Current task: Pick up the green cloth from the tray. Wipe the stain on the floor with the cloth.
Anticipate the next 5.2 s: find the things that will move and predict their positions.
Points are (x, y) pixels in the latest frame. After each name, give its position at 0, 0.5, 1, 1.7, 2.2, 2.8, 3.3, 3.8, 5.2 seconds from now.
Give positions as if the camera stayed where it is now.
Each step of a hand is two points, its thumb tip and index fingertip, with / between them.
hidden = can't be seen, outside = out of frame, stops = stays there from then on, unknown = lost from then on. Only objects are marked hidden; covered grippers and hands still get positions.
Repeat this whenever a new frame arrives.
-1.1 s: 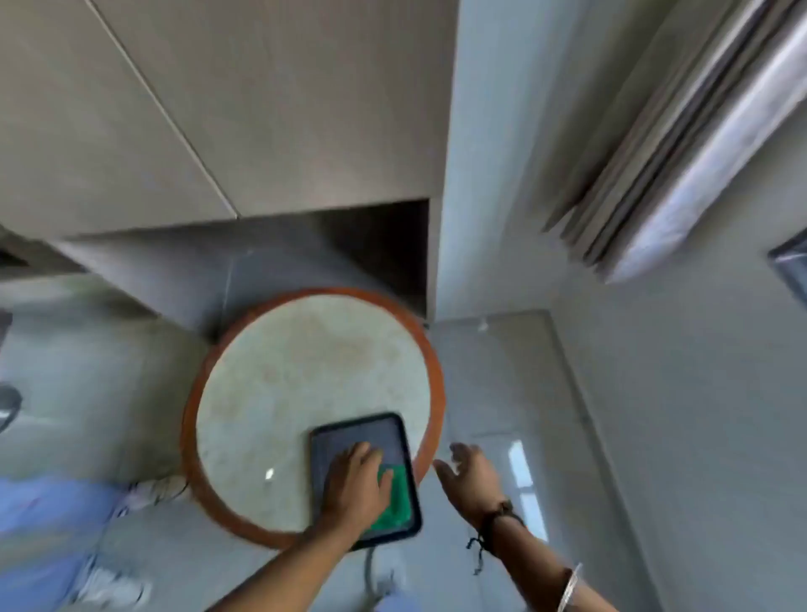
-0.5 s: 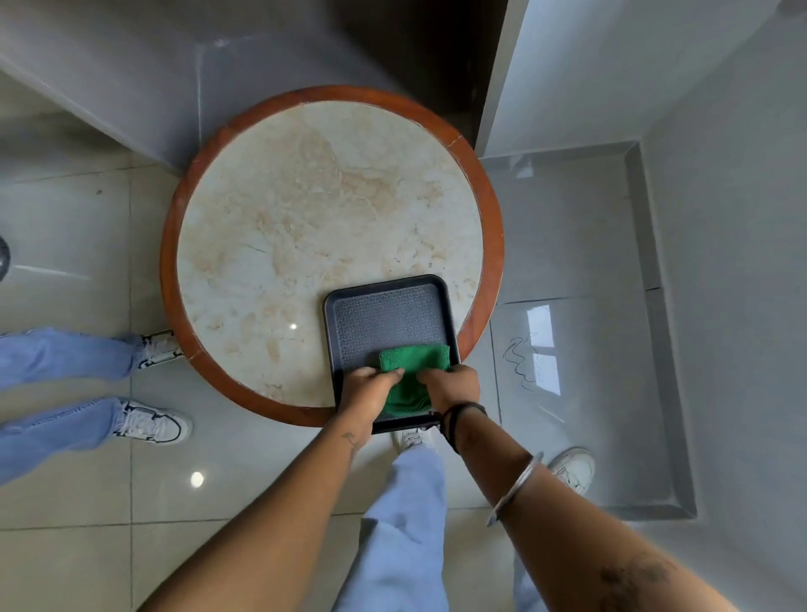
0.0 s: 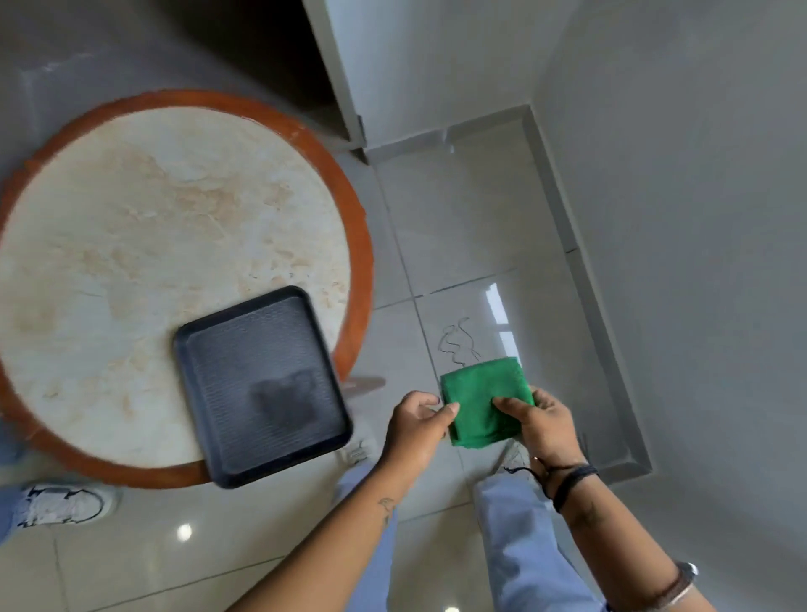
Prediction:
green cloth: (487, 401) (469, 375) (468, 373) (481, 340) (455, 341) (471, 332) (472, 343) (476, 388) (508, 358)
left hand: (458, 407)/(445, 407) (442, 396)/(430, 362) (434, 396)/(422, 352) (430, 403)/(422, 353) (430, 403)/(422, 352) (424, 403)/(422, 353) (428, 402)/(417, 352) (429, 404)/(417, 352) (481, 351)/(485, 357)
right hand: (503, 403)/(506, 391) (465, 412)/(462, 381) (465, 403)/(466, 378) (452, 364)/(466, 344) (451, 369)/(450, 349) (465, 349)/(466, 333) (468, 367)/(466, 351) (481, 413)/(473, 396) (521, 379)/(512, 354)

